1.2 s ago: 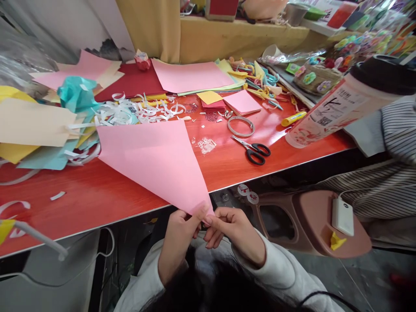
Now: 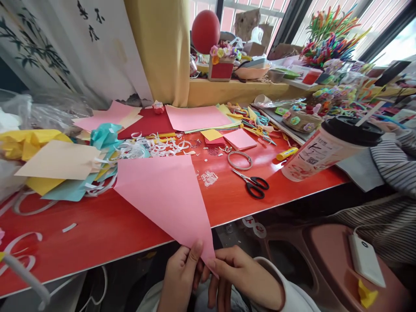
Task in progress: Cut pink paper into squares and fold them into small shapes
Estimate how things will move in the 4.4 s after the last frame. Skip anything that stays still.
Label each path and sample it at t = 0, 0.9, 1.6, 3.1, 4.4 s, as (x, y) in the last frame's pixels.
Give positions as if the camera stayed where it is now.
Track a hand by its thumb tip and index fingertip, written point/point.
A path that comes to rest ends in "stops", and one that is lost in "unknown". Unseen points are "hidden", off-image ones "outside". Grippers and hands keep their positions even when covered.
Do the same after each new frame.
large pink paper sheet: (169, 198) (173, 190) (178, 188) (199, 188) (201, 188)
left hand: (203, 243)/(203, 267) (208, 245)/(204, 267) (207, 242)/(206, 259) (183, 249)/(186, 262) (187, 251)/(188, 256)
right hand: (208, 258)/(203, 280) (205, 252)/(204, 273) (208, 263)/(212, 279) (192, 223)/(198, 244) (192, 222)/(201, 248)

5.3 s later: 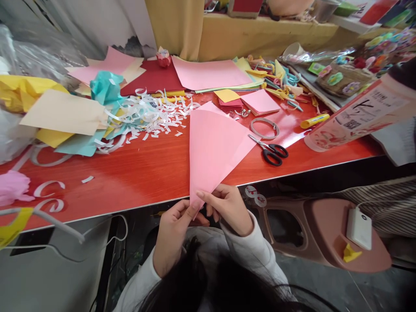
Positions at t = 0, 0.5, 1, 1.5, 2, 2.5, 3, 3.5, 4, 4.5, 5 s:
large pink paper sheet: (216, 148) (214, 149) (215, 148) (213, 149) (208, 173) (222, 188) (209, 183) (189, 164) (197, 181) (196, 179) (196, 188)
small beige paper scrap: (232, 116) (227, 118) (227, 117) (222, 117) (207, 125) (207, 138) (202, 132) hidden hidden hidden (188, 208)
left hand: (199, 203)/(203, 210) (194, 207)/(195, 215) (196, 207)/(193, 208) (193, 207)/(197, 216) (200, 211)/(200, 217) (208, 203)/(207, 211) (190, 200)/(187, 192) (146, 177)/(127, 152) (179, 181)/(187, 173) (168, 182)/(187, 178) (181, 219)/(192, 209)
right hand: (198, 192)/(204, 204) (199, 190)/(208, 212) (199, 187)/(208, 212) (199, 190)/(206, 210) (210, 224)/(212, 239) (242, 206)/(233, 199) (242, 204)/(231, 197) (245, 201)/(233, 191) (253, 204)/(243, 188) (257, 203)/(246, 192) (260, 205)/(253, 190)

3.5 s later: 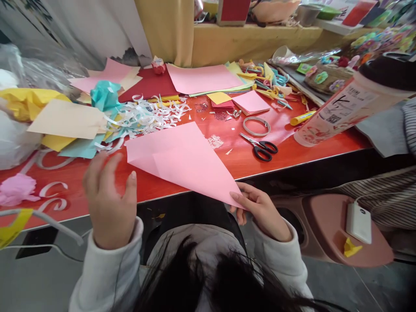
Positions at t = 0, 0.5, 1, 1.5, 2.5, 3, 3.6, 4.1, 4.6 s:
large pink paper sheet: (182, 162) (190, 177) (189, 175) (189, 183) (182, 189) (204, 160) (192, 128) (183, 147) (179, 154)
left hand: (141, 174)/(124, 151) (172, 177)/(181, 169) (163, 179)/(181, 175) (174, 211)/(185, 203) (130, 131)/(137, 137) (92, 117)/(93, 100) (61, 156)/(23, 131) (185, 190)/(203, 181) (151, 201)/(172, 187)
right hand: (234, 193)/(225, 186) (242, 196)/(234, 183) (246, 195)/(238, 186) (249, 197)/(243, 184) (254, 195)/(247, 190) (256, 190)/(256, 180) (231, 198)/(228, 184) (221, 185)/(220, 166) (230, 176)/(225, 165)

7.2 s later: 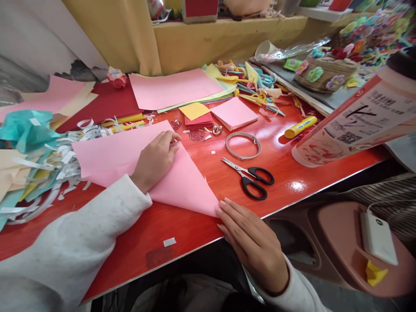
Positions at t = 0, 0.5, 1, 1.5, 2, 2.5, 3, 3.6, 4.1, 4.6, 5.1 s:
large pink paper sheet: (151, 165) (142, 164) (139, 164) (147, 161) (147, 162) (150, 163) (151, 164) (151, 163) (149, 163) (143, 161) (140, 162)
left hand: (177, 146)/(181, 141) (175, 146)/(182, 144) (175, 142)/(180, 138) (176, 143)/(180, 138) (177, 145)/(178, 140) (177, 146)/(178, 141) (177, 146)/(180, 141) (177, 146)/(180, 139) (179, 144)/(182, 140) (176, 145)/(178, 140) (198, 235)/(201, 204)
right hand: (225, 229)/(215, 211) (214, 216)/(194, 205) (214, 217)/(196, 204) (217, 217)/(198, 205) (218, 217)/(199, 205) (222, 235)/(213, 219) (220, 228)/(215, 205) (206, 217)/(200, 199) (205, 218)/(199, 200) (197, 224)/(195, 201) (170, 282)/(201, 203)

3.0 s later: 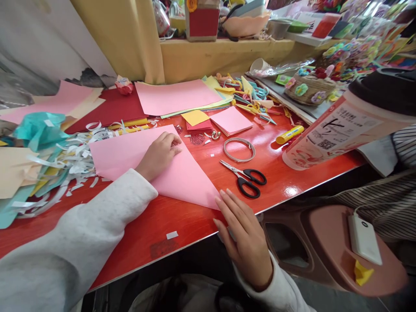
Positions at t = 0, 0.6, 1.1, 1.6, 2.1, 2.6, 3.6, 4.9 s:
large pink paper sheet: (157, 164) (157, 163) (156, 163) (150, 161) (149, 162) (146, 164) (150, 175) (159, 192)
left hand: (180, 148)/(183, 144) (180, 148)/(183, 143) (182, 147)/(184, 144) (180, 148)/(181, 143) (199, 229)/(202, 201) (168, 217)/(178, 198) (121, 215)/(131, 187) (113, 196)/(121, 175)
right hand: (219, 221)/(215, 200) (206, 212)/(201, 196) (206, 212)/(200, 196) (198, 218)/(197, 198) (174, 268)/(202, 199) (179, 264)/(203, 199) (234, 255)/(216, 246) (208, 300)/(179, 296)

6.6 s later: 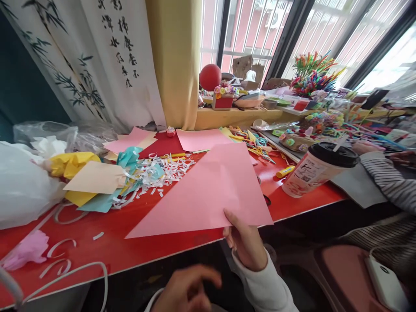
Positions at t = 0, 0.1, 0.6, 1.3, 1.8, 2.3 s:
large pink paper sheet: (211, 198) (202, 204) (171, 204) (162, 191) (168, 186) (169, 186)
black-handled scissors: (266, 200) (266, 200) (256, 201) (234, 233) (216, 224) (215, 221)
left hand: (204, 301)/(219, 291) (205, 254)/(223, 251) (190, 221)/(179, 211) (185, 203)/(178, 198) (187, 205)/(182, 204) (189, 205)/(187, 204)
right hand: (227, 211)/(226, 235) (220, 215)/(222, 241) (258, 207)/(255, 200) (243, 262)/(213, 229) (208, 236)/(202, 223) (207, 232)/(202, 223)

